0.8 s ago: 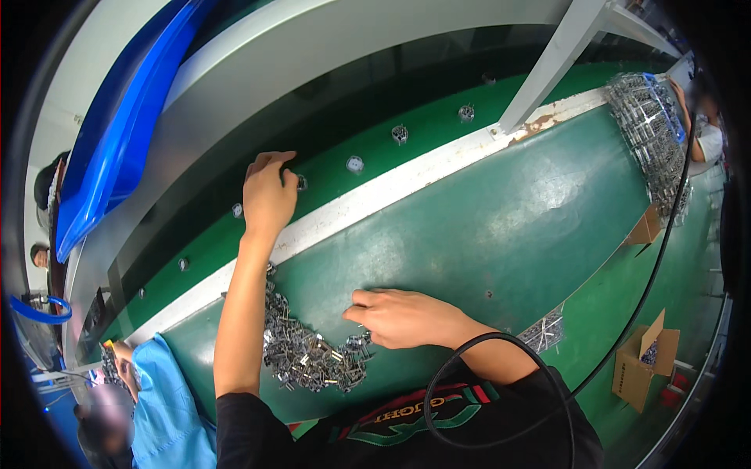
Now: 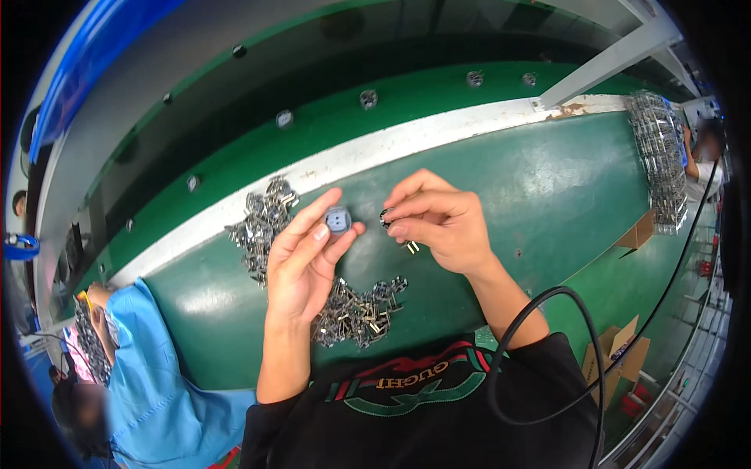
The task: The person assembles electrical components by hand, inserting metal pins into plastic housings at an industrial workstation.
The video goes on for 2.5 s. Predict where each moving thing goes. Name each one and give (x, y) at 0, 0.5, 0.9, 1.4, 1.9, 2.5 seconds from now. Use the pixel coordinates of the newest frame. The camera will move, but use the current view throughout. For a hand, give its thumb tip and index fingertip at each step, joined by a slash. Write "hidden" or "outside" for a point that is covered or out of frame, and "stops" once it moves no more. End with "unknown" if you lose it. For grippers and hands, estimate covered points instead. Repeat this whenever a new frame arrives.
round grey plastic housing: (338, 219) (355, 235) (362, 238) (336, 235) (304, 120) hidden
black insert with metal pins: (386, 218) (377, 235) (367, 237) (340, 239) (305, 121) hidden
round grey plastic housing: (284, 118) (284, 118) (284, 118) (284, 118) (284, 118) (392, 94)
left hand: (325, 227)/(337, 195) (342, 243)/(350, 207) (354, 248)/(356, 213) (341, 240)/(338, 211) (302, 118)/(297, 110) (377, 111)/(379, 92)
right hand: (393, 235)/(384, 213) (379, 232)/(380, 220) (373, 232)/(380, 224) (388, 246)/(373, 233) (417, 239)/(401, 240) (412, 208)/(416, 202)

